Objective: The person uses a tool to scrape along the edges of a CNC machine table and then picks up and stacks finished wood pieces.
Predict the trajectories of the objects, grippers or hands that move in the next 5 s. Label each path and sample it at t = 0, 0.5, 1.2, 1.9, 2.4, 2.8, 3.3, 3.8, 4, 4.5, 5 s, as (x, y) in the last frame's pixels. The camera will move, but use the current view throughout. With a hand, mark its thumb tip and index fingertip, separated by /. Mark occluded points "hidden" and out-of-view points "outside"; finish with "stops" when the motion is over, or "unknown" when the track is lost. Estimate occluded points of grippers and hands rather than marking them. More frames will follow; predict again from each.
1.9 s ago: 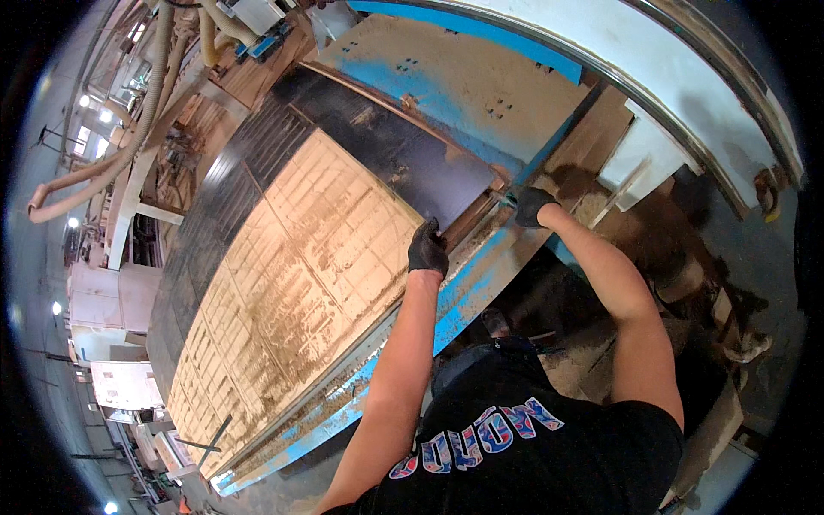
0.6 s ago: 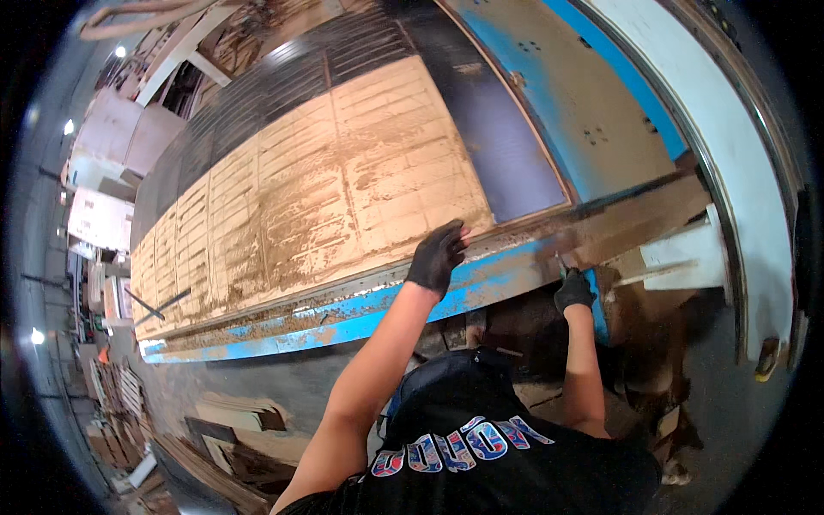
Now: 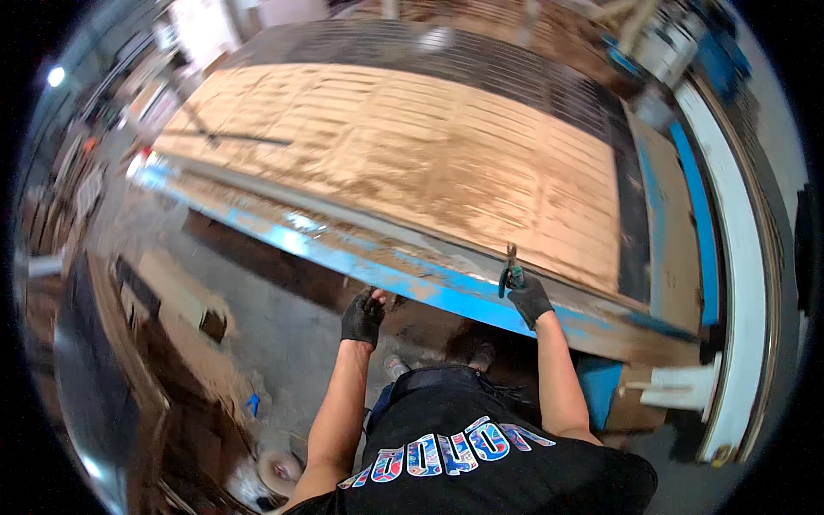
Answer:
green-handled pliers: (510, 269) (319, 264) (213, 281) (143, 230) (150, 199) (134, 195) (175, 168) (161, 176) hidden hidden hidden
left hand: (367, 290)/(372, 285) (271, 302)/(276, 294) (241, 363)/(242, 368) (190, 322)/(192, 328) (182, 319)/(186, 323) (183, 329)/(188, 331) (152, 272)/(156, 272) (142, 253)/(146, 256) (139, 258)/(140, 261) (141, 228)/(142, 231) (171, 144)/(174, 142)
right hand: (513, 292)/(511, 284) (333, 282)/(326, 276) (223, 289)/(223, 286) (138, 237)/(144, 237) (147, 196)/(150, 199) (132, 199)/(135, 198) (174, 167)/(179, 159) (163, 174)/(163, 170) (160, 164)/(160, 159) (158, 135)/(160, 132) (171, 127)/(177, 125)

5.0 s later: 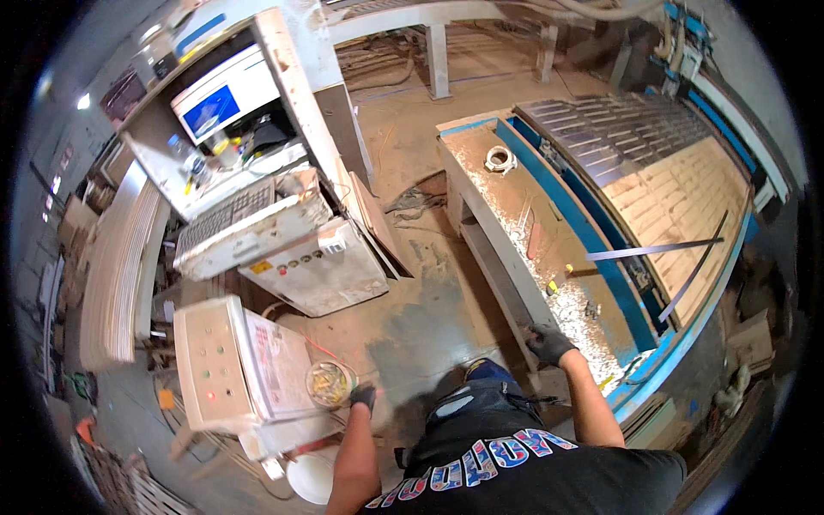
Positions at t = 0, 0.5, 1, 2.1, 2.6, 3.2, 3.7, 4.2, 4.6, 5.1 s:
black slotted wood panel: (605, 165) (605, 165) (605, 165) (605, 165) (605, 165) (605, 165) (606, 172) (605, 177) (600, 102) (560, 64)
left hand: (376, 391)/(372, 384) (414, 289)/(417, 293) (394, 207)/(398, 210) (369, 116)/(369, 120) (404, 115)/(401, 116) (467, 90)/(464, 90) (467, 84)/(464, 83) (482, 85)/(481, 85) (496, 95)/(494, 94) (511, 102)/(508, 102)
right hand: (531, 342)/(531, 329) (496, 222)/(500, 222) (487, 154)/(486, 154) (450, 73)/(453, 77) (480, 82)/(484, 87) (548, 156)/(546, 165) (583, 200)/(577, 204) (586, 206)/(590, 209) (564, 137)/(570, 144) (547, 100)/(556, 108)

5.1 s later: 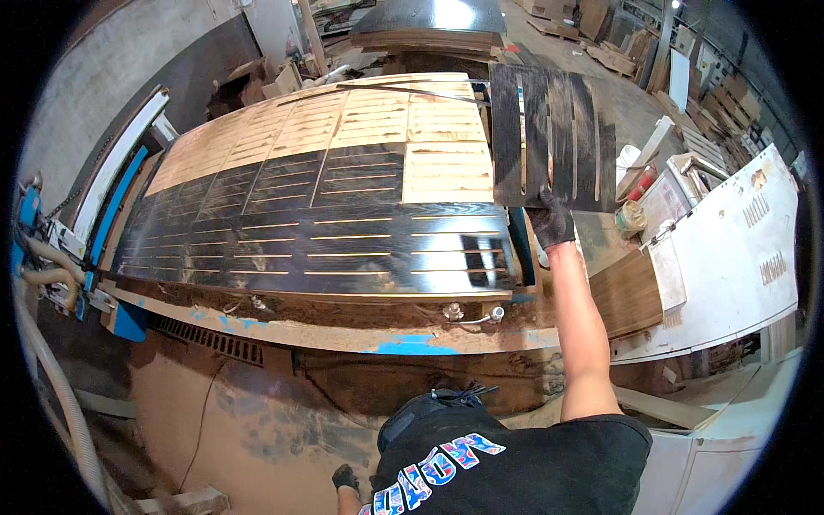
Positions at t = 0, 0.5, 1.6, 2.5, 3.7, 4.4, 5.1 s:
black slotted wood panel: (554, 139) (516, 209) (462, 282) (458, 279) (579, 323) (574, 326) (568, 323)
left hand: (352, 465)/(355, 469) (342, 472)/(345, 474) (322, 458)/(324, 458) (319, 432)/(321, 434) (319, 415)/(317, 412) (318, 407)/(316, 404) (255, 243)/(251, 237)
right hand: (544, 188)/(544, 169) (509, 251)/(509, 232) (455, 318)/(457, 309) (453, 331)/(449, 326) (575, 361)/(570, 356) (589, 363)/(579, 367) (456, 221)/(461, 222)

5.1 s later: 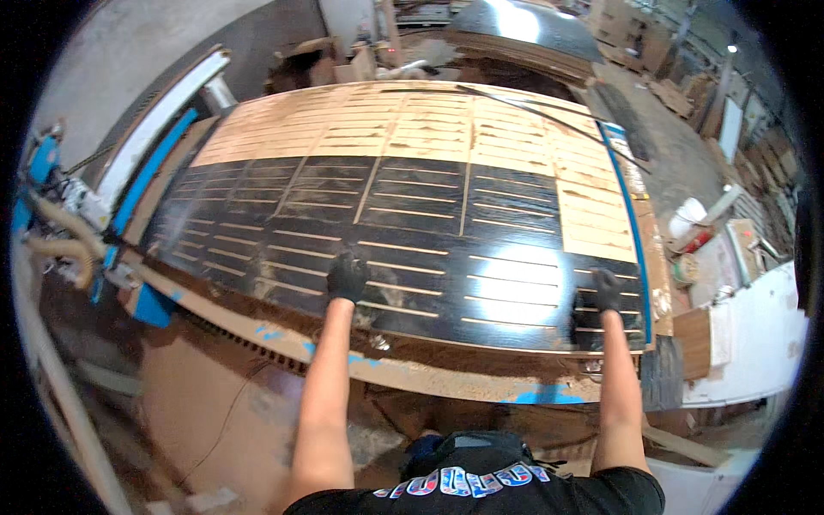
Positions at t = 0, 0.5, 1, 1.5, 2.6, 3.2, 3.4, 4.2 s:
black slotted wood panel: (512, 203) (511, 205) (504, 193) (513, 179) (541, 327) (490, 314) (489, 313) (473, 291)
black slotted wood panel: (415, 194) (416, 194) (407, 187) (413, 156) (460, 323) (485, 318) (490, 317) hidden
left hand: (363, 260)/(353, 250) (377, 228)/(360, 218) (366, 198)/(362, 204) (387, 147)/(379, 153) (421, 334)/(428, 336) (355, 354)/(357, 351) (317, 337)/(319, 333) (242, 215)/(230, 211)
right hand: (594, 272)/(594, 272) (558, 239)/(565, 241) (564, 206)/(567, 217) (563, 181)/(561, 187) (592, 357)/(584, 353) (541, 341)/(553, 330) (547, 345)/(560, 330) (380, 234)/(393, 220)

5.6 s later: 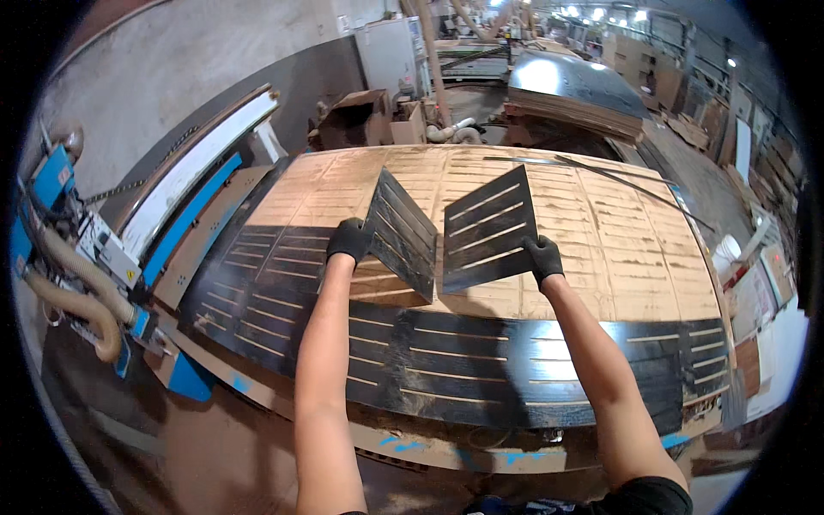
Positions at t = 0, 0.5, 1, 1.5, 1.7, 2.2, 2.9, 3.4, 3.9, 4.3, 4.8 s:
black slotted wood panel: (489, 229) (612, 319) (623, 379) (646, 377) (654, 379) (629, 384) hidden hidden hidden hidden hidden
black slotted wood panel: (403, 234) (449, 233) (541, 336) (618, 375) (631, 380) (641, 388) (648, 389) stops
left hand: (374, 223)/(366, 232) (375, 257)/(381, 255) (466, 381)/(467, 371) (559, 413)/(553, 400) (576, 413)/(571, 402) (599, 423)/(574, 411) outside outside (251, 468)/(253, 469) (213, 326)/(215, 326) (241, 274)/(238, 274)
right hand: (526, 241)/(524, 245) (672, 340)/(653, 349) (667, 394)/(661, 395) (664, 392)/(665, 384) (671, 395)/(669, 389) (665, 399)/(666, 392) (570, 422)/(575, 409) (444, 417)/(447, 403) (355, 346)/(352, 336) (366, 302)/(372, 293) (362, 304)/(364, 305)

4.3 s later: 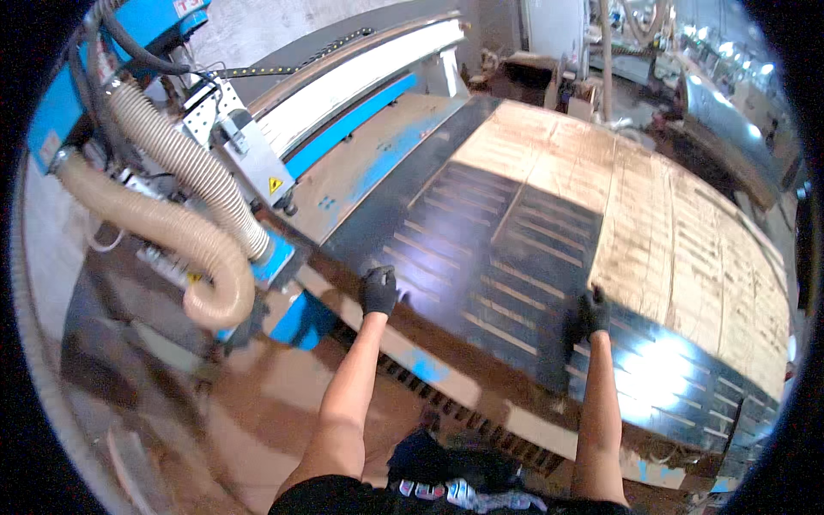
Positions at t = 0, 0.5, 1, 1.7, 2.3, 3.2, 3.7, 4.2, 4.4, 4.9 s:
black slotted wood panel: (547, 237) (521, 228) (525, 219) (566, 197) (629, 318) (703, 430) (685, 462) hidden hidden (741, 441)
black slotted wood panel: (461, 203) (461, 203) (449, 194) (470, 141) (565, 259) (678, 349) (660, 449) (699, 477) (708, 474) (720, 434)
left hand: (386, 273)/(383, 272) (422, 213)/(412, 211) (412, 187)/(404, 192) (431, 157)/(435, 155) (522, 265)/(531, 270) (627, 402)/(628, 393) (628, 427)/(627, 426) (670, 471)/(669, 466) (675, 471)/(675, 463) (689, 435)/(684, 427)
right hand: (578, 292)/(583, 283) (578, 293)/(581, 295) (589, 270)/(593, 265) (618, 290)/(614, 277) (637, 405)/(640, 387) (668, 482)/(672, 471) (647, 504)/(650, 496) outside/(689, 513) unknown

